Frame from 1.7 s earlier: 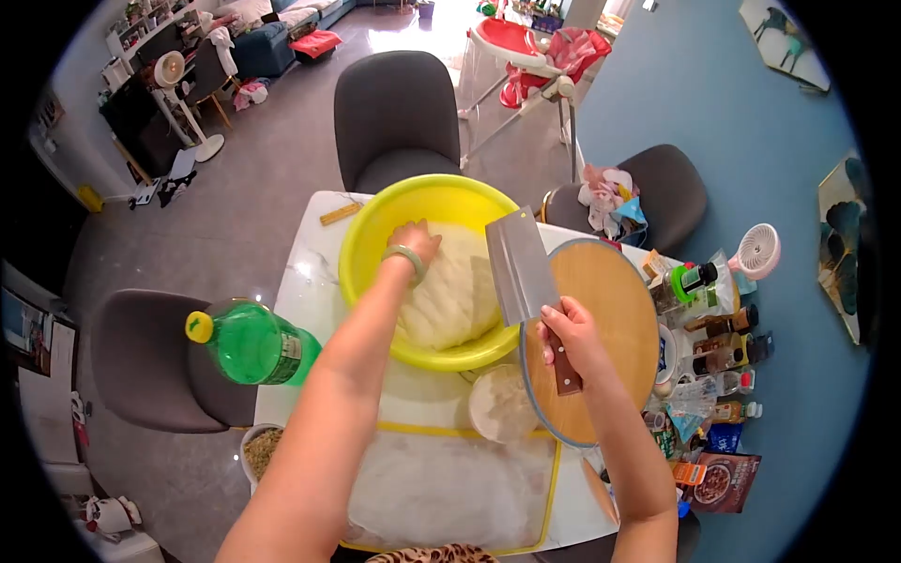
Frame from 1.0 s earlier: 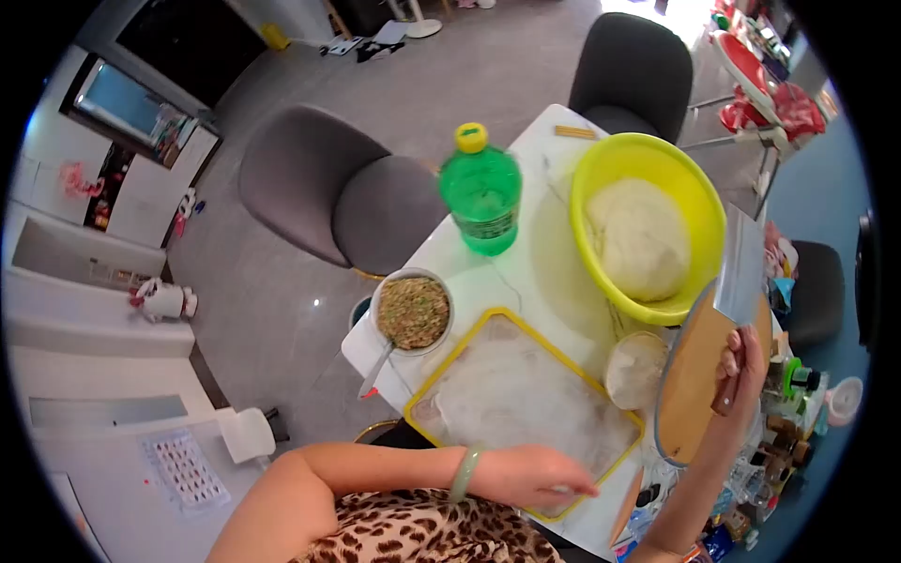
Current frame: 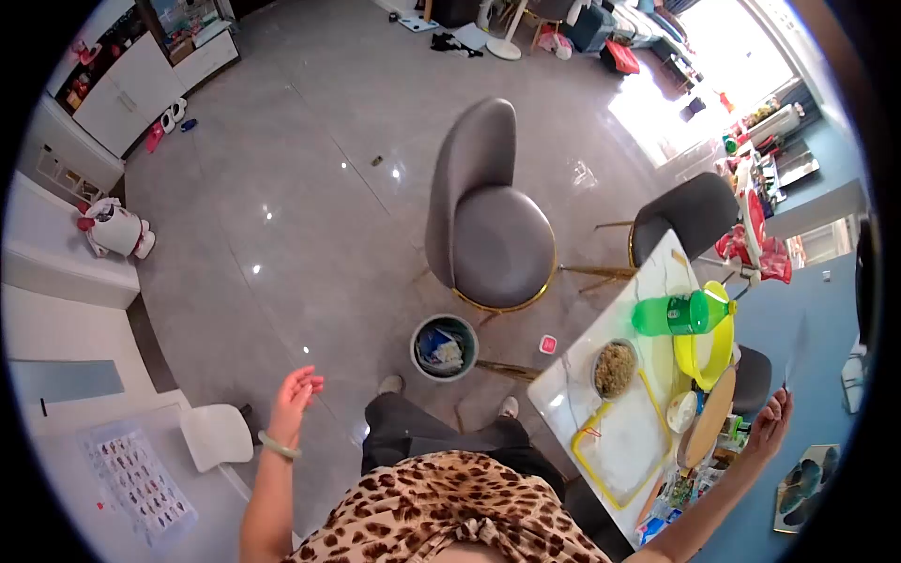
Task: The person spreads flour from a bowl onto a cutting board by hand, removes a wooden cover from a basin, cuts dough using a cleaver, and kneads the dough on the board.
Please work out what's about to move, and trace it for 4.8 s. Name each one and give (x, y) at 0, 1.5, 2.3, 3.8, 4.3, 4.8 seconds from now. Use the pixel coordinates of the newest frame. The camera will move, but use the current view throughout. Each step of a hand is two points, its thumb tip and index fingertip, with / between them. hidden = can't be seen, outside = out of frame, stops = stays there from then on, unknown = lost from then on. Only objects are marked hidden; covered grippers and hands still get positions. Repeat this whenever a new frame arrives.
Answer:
steel cleaver with wooden handle: (795, 359) (647, 171) (655, 185) (694, 309) (694, 328) (688, 331)
large mass of dough: (703, 342) (703, 342) (703, 342) (703, 342) (665, 325) (667, 323)
left hand: (300, 365)/(304, 348) (242, 102)/(241, 107) (438, 43)/(438, 46) (710, 309)/(707, 318) (679, 359)/(675, 366) (676, 360)/(674, 362)
right hand: (779, 381)/(773, 375) (642, 177)/(634, 176) (651, 182)/(644, 181) (693, 305)/(690, 303) (695, 322)/(693, 318) (689, 323)/(688, 320)

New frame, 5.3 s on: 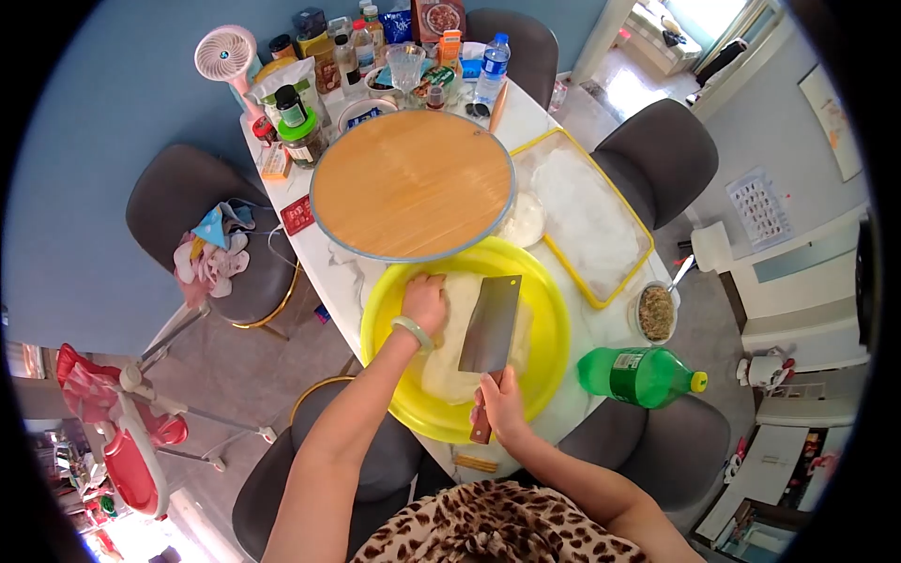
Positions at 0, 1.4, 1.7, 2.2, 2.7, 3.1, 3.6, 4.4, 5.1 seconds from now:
steel cleaver with wooden handle: (490, 336) (491, 355) (504, 354) (474, 353) (477, 355) (507, 360) (500, 356) (512, 359) (494, 355)
large mass of dough: (453, 342) (453, 363) (454, 361) (446, 367) (449, 370) (458, 375) stops
yellow plastic basin: (466, 339) (467, 359) (474, 367) stops
left hand: (428, 269)/(430, 257) (427, 314)/(418, 289) (418, 307)/(412, 284) (435, 292)/(419, 277) (436, 308)/(420, 284) (445, 328)/(425, 298) (439, 317)/(424, 296) (432, 367)/(424, 337) (425, 345)/(432, 325)
right hand: (469, 352)/(477, 357) (492, 372)/(497, 374) (501, 376)/(508, 381) (459, 371)/(465, 375) (475, 369)/(478, 371) (511, 386)/(520, 391) (507, 383)/(517, 388) (532, 391)/(543, 388) (513, 385)/(527, 382)

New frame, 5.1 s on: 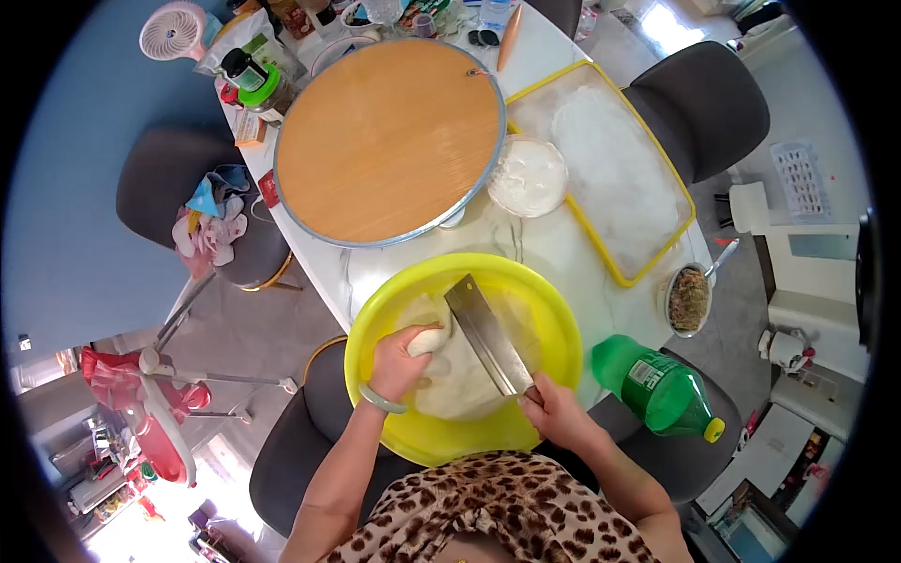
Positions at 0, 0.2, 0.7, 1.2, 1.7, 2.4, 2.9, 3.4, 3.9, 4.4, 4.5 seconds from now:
steel cleaver with wooden handle: (493, 343) (490, 346) (481, 370) (476, 376) (515, 396) (507, 376) (482, 374) (468, 394) (462, 409) (442, 405) (455, 410)
cut piece of dough: hidden hidden hidden hidden hidden hidden hidden (426, 418) (423, 434) (407, 447) (388, 444)
large mass of dough: (462, 359) (458, 361) (459, 367) (460, 362) (455, 370) (447, 371) (452, 368) stops
left hand: (418, 329)/(426, 306) (417, 339)/(427, 318) (415, 358)/(424, 335) (423, 376)/(431, 351) (397, 396)/(391, 364) (410, 379)/(428, 320) (407, 395)/(412, 386) (404, 425)/(410, 417) (395, 448)/(402, 437) (379, 457)/(382, 444) (360, 444)/(359, 430)
right hand: (510, 380)/(526, 376) (503, 379)/(516, 380) (498, 396)/(512, 396) (495, 403)/(509, 402) (546, 424)/(555, 426) (531, 406)/(542, 411) (516, 400)/(528, 395) (508, 400)/(519, 391) (508, 407)/(513, 400) (484, 406)/(487, 397) (496, 412)/(499, 402)

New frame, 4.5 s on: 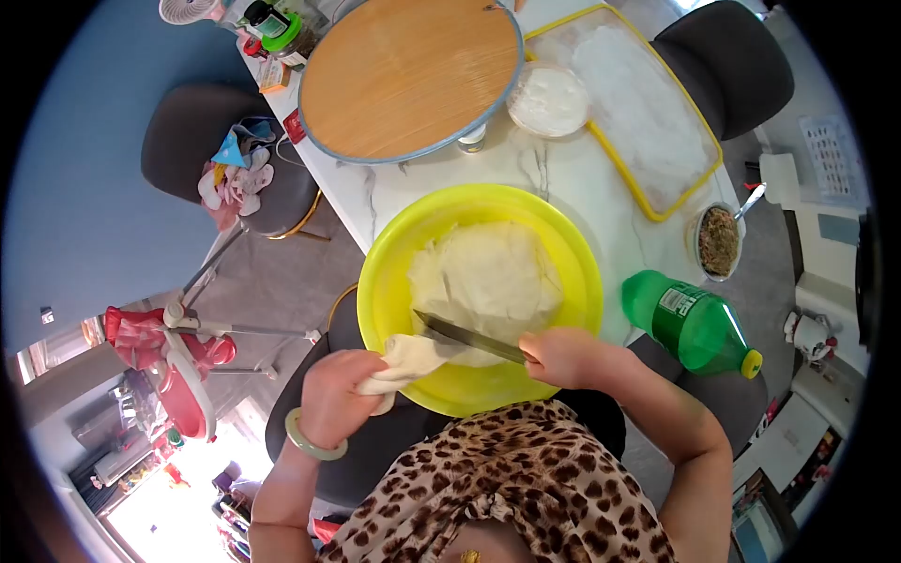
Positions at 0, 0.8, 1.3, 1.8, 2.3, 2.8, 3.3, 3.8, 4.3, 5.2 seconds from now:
steel cleaver with wooden handle: (479, 339) (496, 357) (462, 348) (464, 337) (503, 351) (540, 358) (543, 341) (568, 317) (562, 323) (601, 302)
cut piece of dough: (404, 365) (391, 392) (386, 412) (376, 429) (305, 468) (516, 170) (671, 84) (642, 109) (655, 122) (655, 122)
left hand: (374, 364)/(374, 347) (357, 408)/(355, 389) (353, 438)/(348, 414) (327, 463)/(327, 445) (234, 509)/(210, 487) (409, 104)/outside (681, 41)/outside (638, 137)/(654, 109) (659, 53)/(674, 55) (326, 129)/(336, 136)
right hand: (522, 342)/(525, 333) (538, 355)/(539, 348) (499, 345)/(506, 338) (513, 339)/(518, 333) (552, 355)/(556, 349) (577, 387)/(578, 382) (573, 378)/(565, 369) (580, 350)/(583, 349) (577, 357)/(578, 355) (601, 347)/(596, 334)

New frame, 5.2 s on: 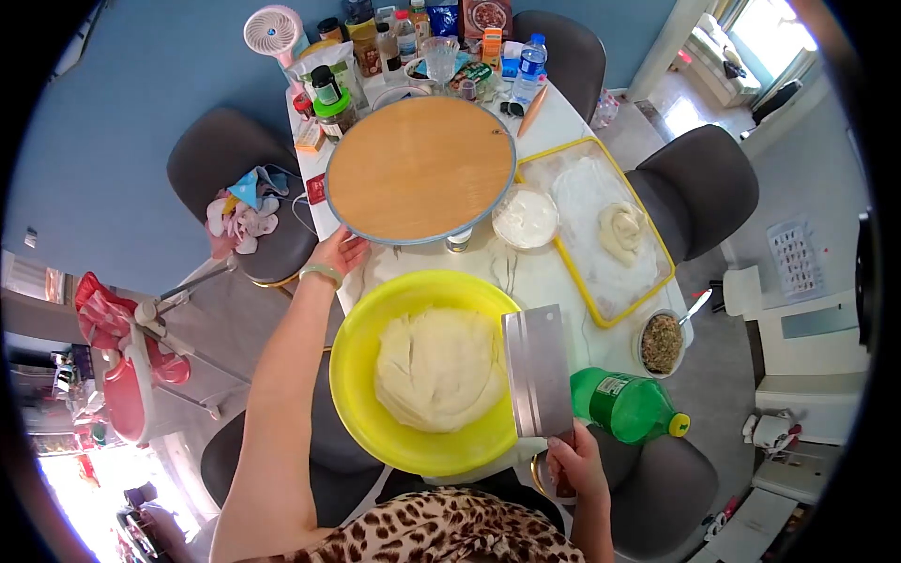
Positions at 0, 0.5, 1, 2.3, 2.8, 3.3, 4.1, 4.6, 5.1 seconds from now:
steel cleaver with wooden handle: (541, 383) (553, 382) (568, 372) (535, 539) outside outside (741, 494) (766, 399) (784, 315)
round wooden cover: (421, 169) (414, 165) (414, 324) (424, 353) stops
left hand: (332, 201)/(337, 210) (346, 191)/(340, 178) (316, 386)/(308, 358) (393, 470)/(388, 482) (525, 507)/(519, 508) (631, 521)/(625, 524) (704, 466)/(698, 468) (708, 426)/(706, 439) (733, 352)/(730, 357)
right hand: (539, 421)/(535, 411) (546, 426)/(544, 412) (552, 426)/(548, 406) (523, 559)/(524, 553) outside outside (728, 500)/(727, 501) (757, 416)/(756, 416) (778, 328)/(777, 329)

